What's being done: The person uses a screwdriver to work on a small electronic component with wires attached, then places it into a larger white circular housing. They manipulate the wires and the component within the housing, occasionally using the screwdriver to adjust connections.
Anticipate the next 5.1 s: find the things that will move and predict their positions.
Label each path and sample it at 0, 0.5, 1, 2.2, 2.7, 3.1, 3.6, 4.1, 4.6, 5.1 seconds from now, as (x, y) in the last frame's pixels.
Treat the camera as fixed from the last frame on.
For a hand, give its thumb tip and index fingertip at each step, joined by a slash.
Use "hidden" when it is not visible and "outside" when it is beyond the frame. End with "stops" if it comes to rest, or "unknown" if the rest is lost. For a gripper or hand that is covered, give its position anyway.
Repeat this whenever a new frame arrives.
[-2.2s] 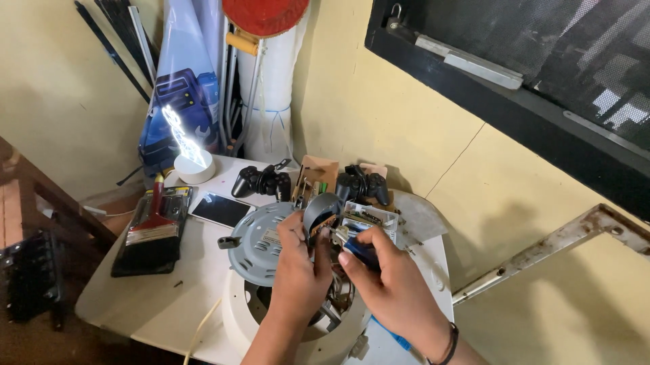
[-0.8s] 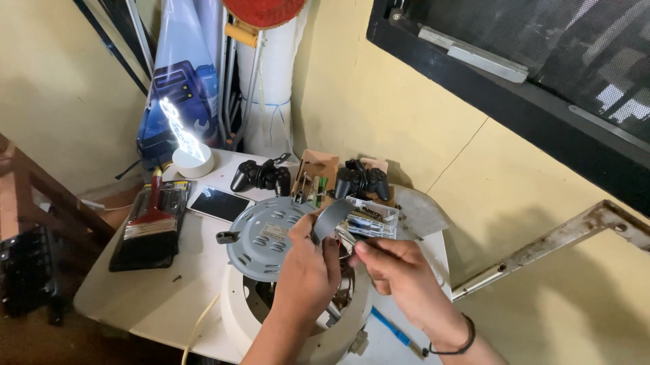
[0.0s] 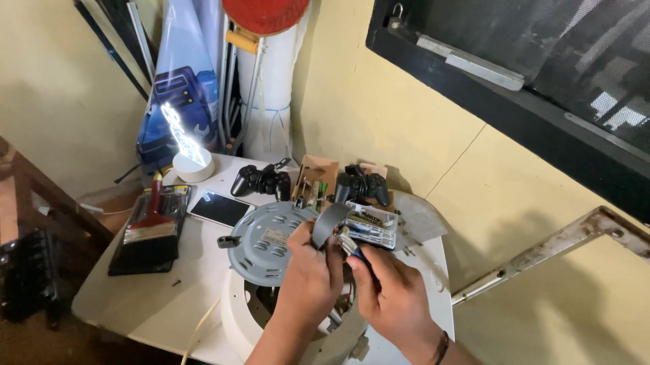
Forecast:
blue-handled screwdriver: (354, 250) (361, 254) (351, 243) (351, 242) (354, 251) (362, 245) (362, 248) (359, 256) (357, 247) (378, 262)
gray control panel with wired circuit board: (330, 223) (324, 230) (332, 224) (327, 223) (329, 222) (340, 224) (330, 225) (336, 225) (338, 225) (340, 233)
left hand: (333, 241)/(330, 229) (327, 243)/(321, 220) (339, 238)/(334, 231) (335, 240)/(326, 228) (337, 242)/(318, 224) (342, 242)/(330, 220) (339, 243)/(321, 227) (339, 244)/(337, 246) (339, 243)/(333, 221) (347, 246)/(342, 222)
right hand: (355, 264)/(360, 252) (354, 257)/(360, 266) (360, 251)/(373, 280) (360, 247)/(355, 272) (356, 268)/(363, 249) (371, 243)/(375, 273) (372, 263)/(373, 253) (356, 272)/(368, 254) (368, 250)/(365, 273) (368, 268)/(373, 260)

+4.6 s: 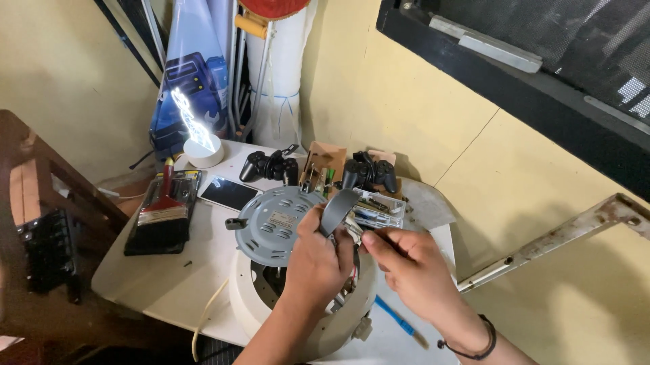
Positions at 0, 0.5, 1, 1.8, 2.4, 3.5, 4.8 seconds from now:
blue-handled screwdriver: (357, 232) (378, 247) (367, 244) (366, 244) (361, 242) (356, 229) (377, 242)
right hand: (368, 236)/(365, 258) (367, 253)/(373, 245) (363, 252)/(373, 250) (361, 251)/(362, 248) (356, 256)/(371, 238) (363, 242)/(365, 228) (371, 256)/(376, 251)

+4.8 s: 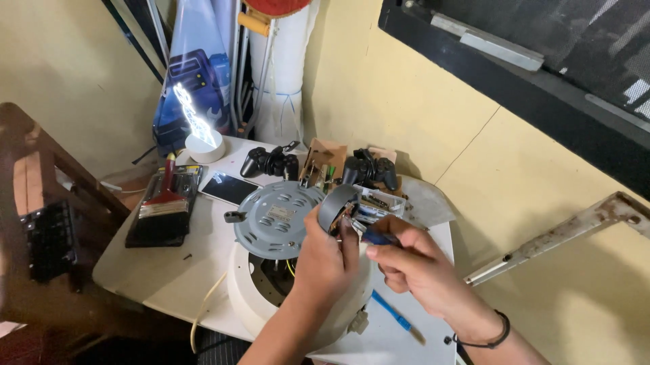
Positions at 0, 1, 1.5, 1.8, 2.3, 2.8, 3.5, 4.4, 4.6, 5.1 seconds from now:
blue-handled screwdriver: (374, 236) (370, 236) (380, 255) (388, 242) (363, 240) (382, 236) (387, 243) (407, 277) hidden hidden
gray control panel with wired circuit board: (338, 209) (343, 206) (356, 216) (348, 213) (344, 207) (351, 210) (366, 216) (319, 215) stops
left hand: (347, 225)/(326, 206) (345, 224)/(334, 204) (354, 235)/(346, 207) (352, 230)/(337, 207) (345, 226)/(334, 207) (348, 231)/(337, 205) (355, 237)/(356, 206) (313, 221)/(330, 206) (313, 224)/(326, 211) (311, 224)/(321, 219)
right hand: (368, 250)/(373, 245) (363, 242)/(367, 245) (380, 239)/(387, 274) (376, 245)/(378, 246) (360, 248)/(370, 238) (369, 232)/(370, 257) (389, 240)/(377, 258) (409, 279)/(419, 265) (384, 253)/(383, 238) (346, 247)/(334, 225)

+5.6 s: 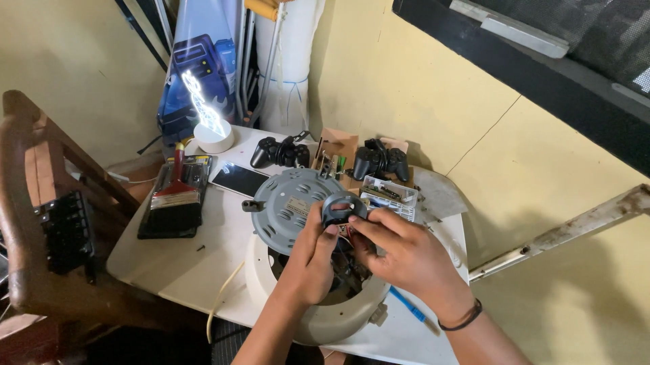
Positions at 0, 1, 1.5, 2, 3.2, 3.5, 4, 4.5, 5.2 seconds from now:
gray control panel with wired circuit board: (343, 212) (341, 216) (348, 231) (344, 219) (450, 240) (449, 260) (427, 264) (440, 262) (430, 201)
round gray vented metal plate: (292, 209) (292, 209) (292, 209) (292, 209) (306, 209) (304, 210) (284, 184) (199, 219) (207, 235)
left hand: (333, 222)/(349, 208) (343, 233)/(340, 216) (347, 251)/(338, 218) (343, 239)/(335, 211) (332, 265)/(312, 216) (279, 197)/(239, 191) (236, 180)/(246, 178) (173, 239)/(179, 242) (205, 260)/(191, 259)
right hand: (356, 239)/(351, 223) (360, 240)/(355, 227) (439, 262)/(438, 253) (433, 278)/(439, 265) (459, 246)/(461, 225) (455, 266)/(459, 249) (429, 271)/(435, 264) (440, 268)/(452, 272) (434, 204)/(441, 199)

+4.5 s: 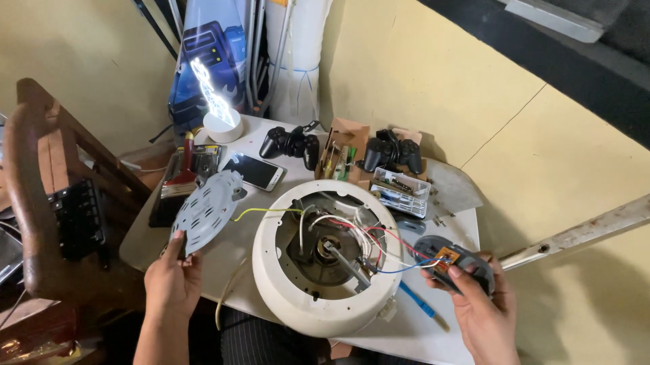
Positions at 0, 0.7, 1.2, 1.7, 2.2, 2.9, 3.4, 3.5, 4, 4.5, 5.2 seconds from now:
gray control panel with wired circuit board: (454, 265) (446, 200) (429, 188) (451, 191) (448, 200) (374, 181) (405, 233) (407, 246) (425, 280) (453, 287) (444, 268)
white circular cooker housing: (327, 259) (327, 259) (327, 259) (327, 259) (327, 259) (327, 261) (321, 267) (321, 269) stops
round gray vented metal plate: (206, 213) (214, 230) (217, 229) (233, 213) stops
left hand: (180, 233)/(187, 235) (212, 254)/(199, 252) (214, 253)/(178, 258) (339, 228)/(351, 211) (334, 214)/(339, 212) (341, 285)/(351, 298) (318, 335)/(297, 313) (311, 337)/(292, 308) (267, 337)/(281, 303) (262, 310)/(282, 307) (274, 331)/(291, 316)
right hand: (455, 271)/(467, 275) (450, 203)/(458, 198) (430, 194)/(447, 187) (452, 199)/(463, 197) (446, 205)/(458, 203) (387, 190)/(383, 178) (411, 241)/(418, 240) (413, 253)/(423, 256) (430, 290)/(437, 294) (444, 301)/(454, 303) (438, 292)/(451, 275)

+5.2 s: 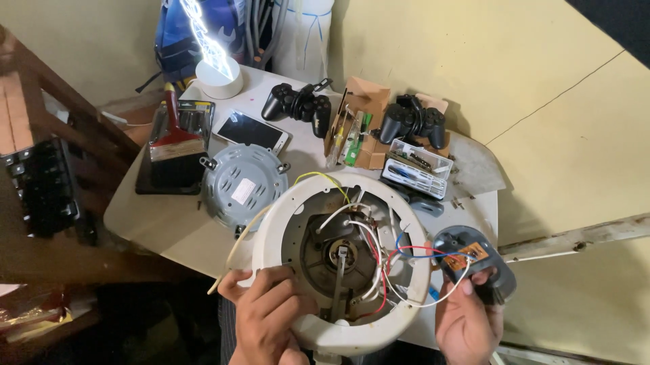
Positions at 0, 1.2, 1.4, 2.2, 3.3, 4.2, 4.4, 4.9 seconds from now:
gray control panel with wired circuit board: (473, 262) (480, 245) (474, 209) (395, 169) (449, 221) (400, 279) (399, 293) (443, 275)
white circular cooker housing: (341, 262) (358, 261) (360, 257) (357, 258) (369, 246) (377, 240) (375, 248) (372, 259)
round gray vented metal plate: (245, 188) (245, 188) (245, 188) (212, 198) (230, 212) (222, 223) (209, 218) (216, 214)
left hand: (289, 355)/(303, 318) (308, 341)/(275, 215) (301, 355)/(272, 240) (195, 239)/(202, 217) (322, 225)/(319, 182) (255, 246)/(255, 244) (247, 253)/(243, 240) (251, 252)/(255, 232)
right hand: (465, 287)/(481, 270) (444, 255)/(462, 239) (434, 224)/(462, 227) (388, 201)/(382, 175) (419, 233)/(438, 216) (379, 290)/(418, 293) (386, 298)/(404, 298) (440, 294)/(450, 287)

